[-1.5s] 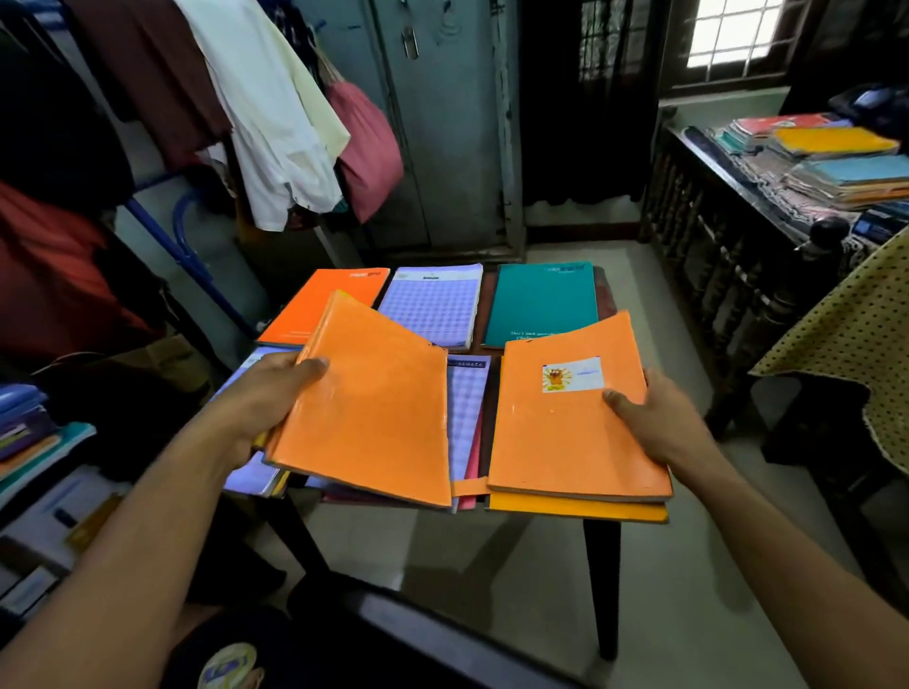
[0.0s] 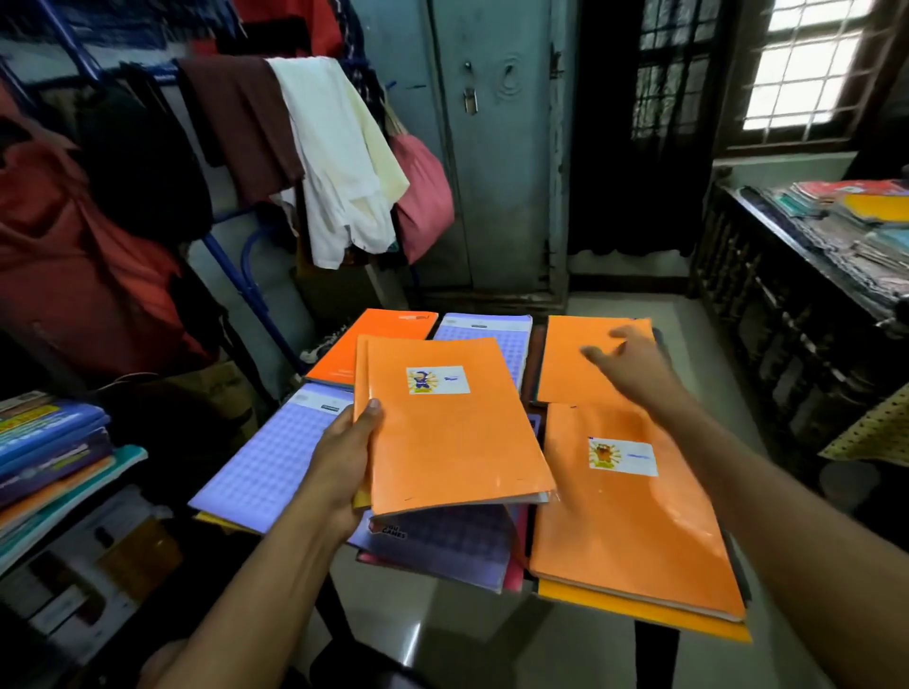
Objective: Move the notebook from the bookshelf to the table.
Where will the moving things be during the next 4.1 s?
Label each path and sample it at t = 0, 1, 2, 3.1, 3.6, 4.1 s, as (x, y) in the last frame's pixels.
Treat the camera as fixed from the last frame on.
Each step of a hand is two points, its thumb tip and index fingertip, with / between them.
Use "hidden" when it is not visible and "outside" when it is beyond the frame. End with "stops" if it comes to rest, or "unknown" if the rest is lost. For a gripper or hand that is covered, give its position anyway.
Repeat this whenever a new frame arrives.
glossy plain orange notebook: (585, 362) (610, 358) stops
orange notebook with cartoon name label: (447, 423) (460, 339) hidden hidden hidden hidden
left hand: (379, 401)/(394, 402) (359, 346)/(350, 338) outside outside unknown
right hand: (577, 352)/(607, 343) (510, 358)/(536, 339) outside outside outside outside

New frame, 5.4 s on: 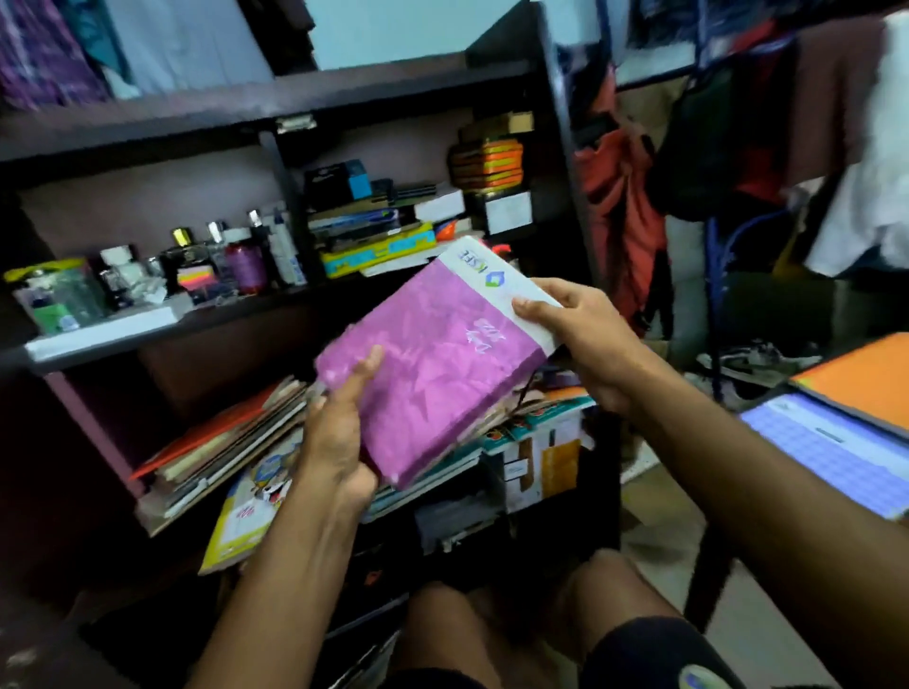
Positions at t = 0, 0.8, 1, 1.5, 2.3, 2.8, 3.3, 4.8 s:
purple diary with white band: (438, 358) outside outside outside outside outside hidden hidden
black dictionary with yellow flower: hidden hidden hidden hidden hidden hidden (449, 411) (514, 378)
left hand: (388, 359)/(387, 356) (907, 318)/(825, 345) outside/(804, 371) outside outside outside (746, 394)/(749, 380) (446, 452)/(423, 438)
right hand: (513, 309)/(503, 301) outside outside outside outside outside (736, 400)/(718, 380) (578, 353)/(592, 343)

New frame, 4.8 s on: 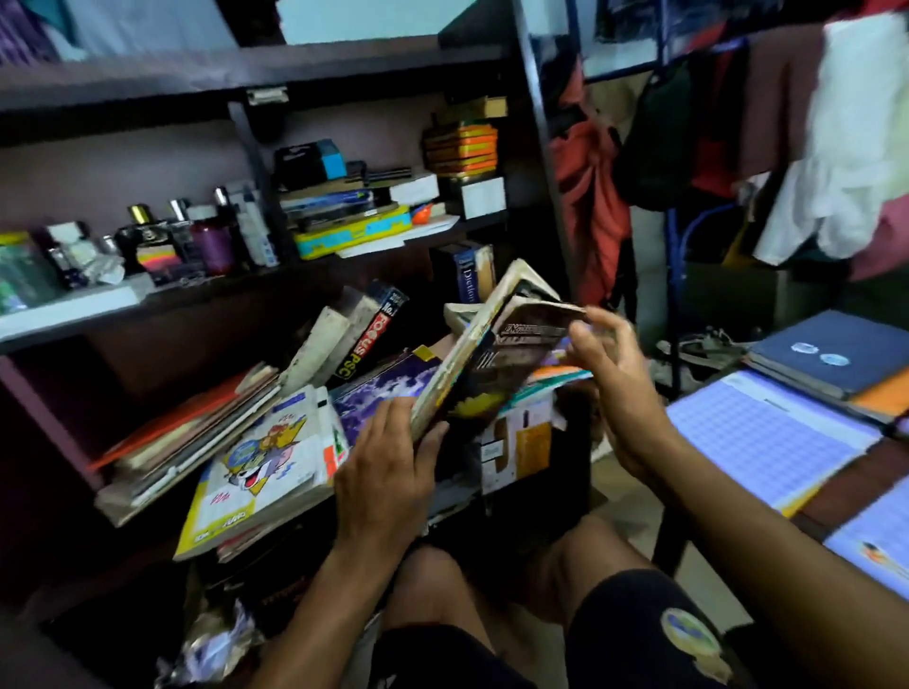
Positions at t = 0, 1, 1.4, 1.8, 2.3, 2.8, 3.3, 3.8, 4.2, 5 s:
black dictionary with yellow flower: (497, 355) (751, 423) (749, 433) (724, 428) stops
Tom and Jerry notebook: (259, 466) (259, 466) (259, 466) (259, 466) (259, 466) (262, 462) (269, 457) (247, 474) (257, 470) (235, 518)
left hand: (438, 421)/(413, 410) (712, 410)/(692, 408) (697, 403)/(681, 384) (480, 439)/(475, 425) (330, 496)/(268, 463) (309, 515)/(269, 478) (285, 537)/(252, 489) (240, 547)/(222, 506) (256, 572)/(258, 491) (189, 588)/(205, 578)
right hand: (565, 323)/(575, 316) (797, 438)/(828, 468) (792, 413)/(852, 433) (503, 453)/(516, 442) (348, 481)/(358, 460) (335, 523)/(343, 496) (317, 513)/(331, 478) (325, 495)/(353, 475) (310, 496)/(345, 476) (258, 511)/(301, 482)

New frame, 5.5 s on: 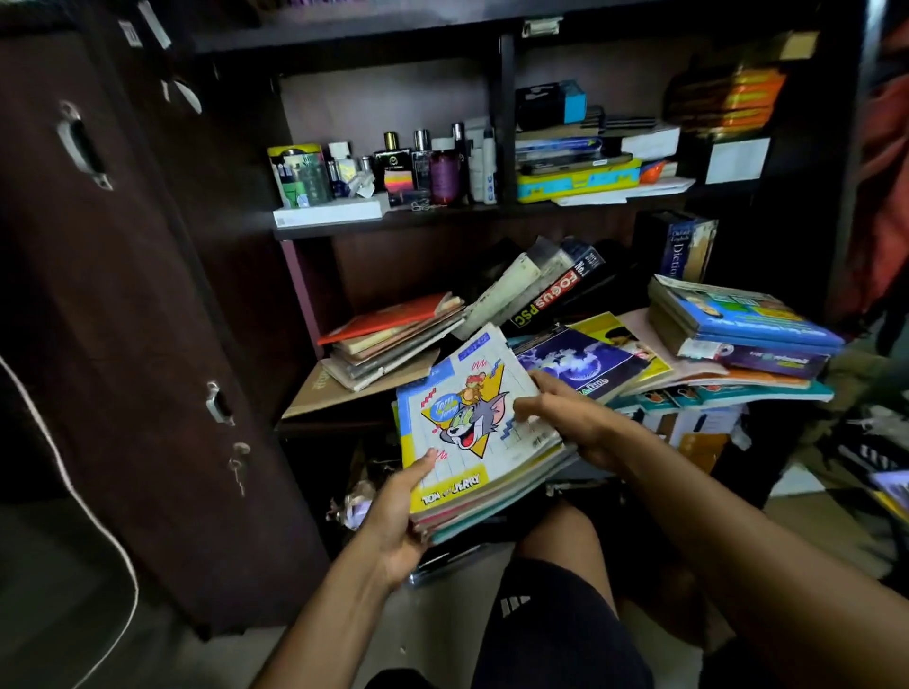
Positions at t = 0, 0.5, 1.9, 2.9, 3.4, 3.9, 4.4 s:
Tom and Jerry notebook: (473, 419) (680, 440) outside outside outside stops
left hand: (443, 454)/(461, 456) (646, 468)/(621, 414) outside outside outside outside outside
right hand: (512, 415)/(506, 391) (727, 438)/(731, 414) outside unknown

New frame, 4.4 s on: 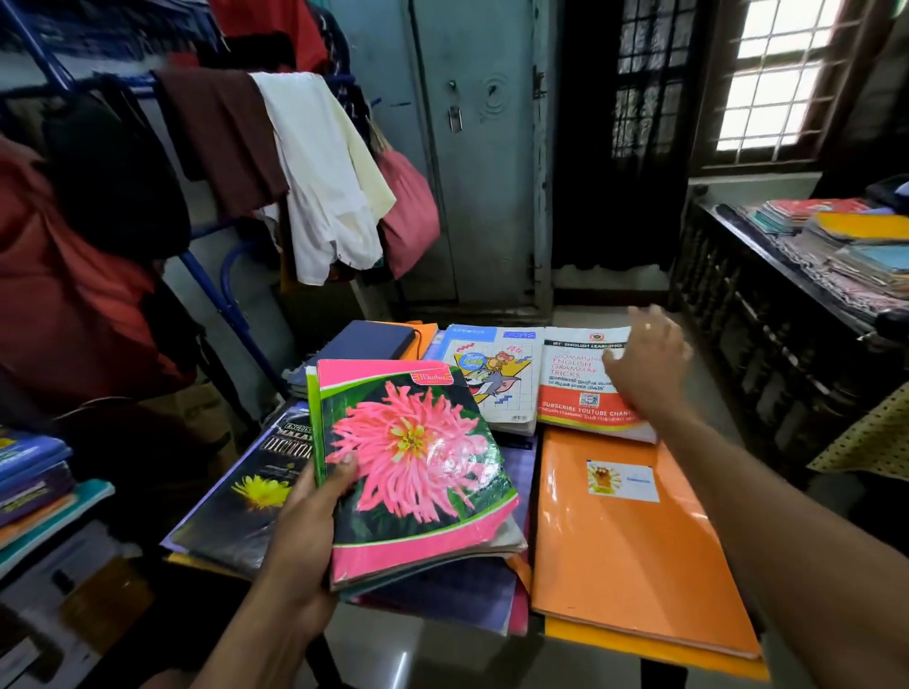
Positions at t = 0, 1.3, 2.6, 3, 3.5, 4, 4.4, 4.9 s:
pink flower notebook: (412, 457) (388, 450) (354, 361) stops
green butterfly notebook: (314, 419) (268, 496) (271, 512) (299, 494) (302, 482) (278, 477) stops
left hand: (361, 462)/(369, 441) (230, 491)/(242, 472) (197, 514)/(199, 488) (258, 473)/(246, 442) (259, 456)/(241, 417) outside outside outside
right hand: (604, 355)/(633, 321) (409, 422)/(407, 424) (299, 491)/(294, 478) (322, 479)/(317, 480) (317, 481)/(330, 465) outside/(13, 587) outside outside

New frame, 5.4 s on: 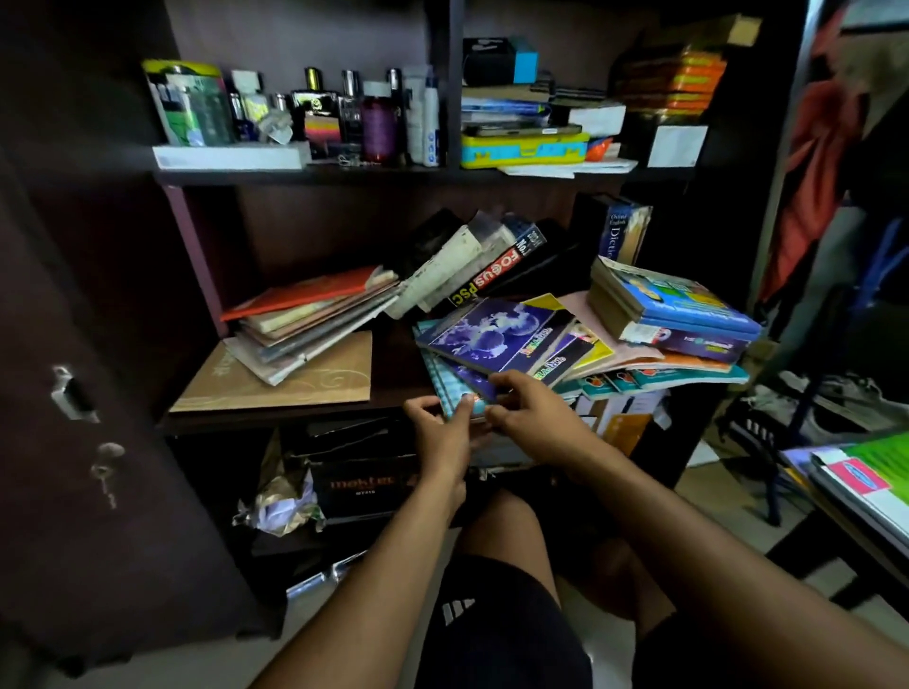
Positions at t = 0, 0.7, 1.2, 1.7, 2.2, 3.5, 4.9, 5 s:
thick bright blue book: (675, 298) (675, 298) (675, 298) (673, 299) (680, 301) outside (899, 449) (899, 449)
thick book with purple spine: (677, 338) (677, 338) (677, 338) (670, 335) (679, 350) outside hidden hidden
dark purple jellyfish notebook: (494, 335) (492, 336) (468, 340) (467, 341) (467, 341) hidden (461, 339) (460, 340)
dark purple notebook: (537, 367) (518, 382) (502, 379) (486, 387) (486, 387) hidden (485, 385) (486, 382)
teal checked notebook: (452, 386) (456, 390) (459, 401) (461, 413) (461, 413) hidden hidden hidden
left hand: (468, 394)/(444, 398) (527, 415)/(471, 370) (496, 402)/(485, 366) (653, 304)/(620, 315) (676, 316)/(648, 299) outside (485, 398)/(449, 349) (489, 399)/(466, 365)
right hand: (485, 407)/(488, 376) (554, 333)/(584, 314) (523, 364)/(539, 341) (722, 327)/(723, 347) (751, 308)/(756, 336) outside (504, 336)/(530, 340) (503, 346)/(529, 342)

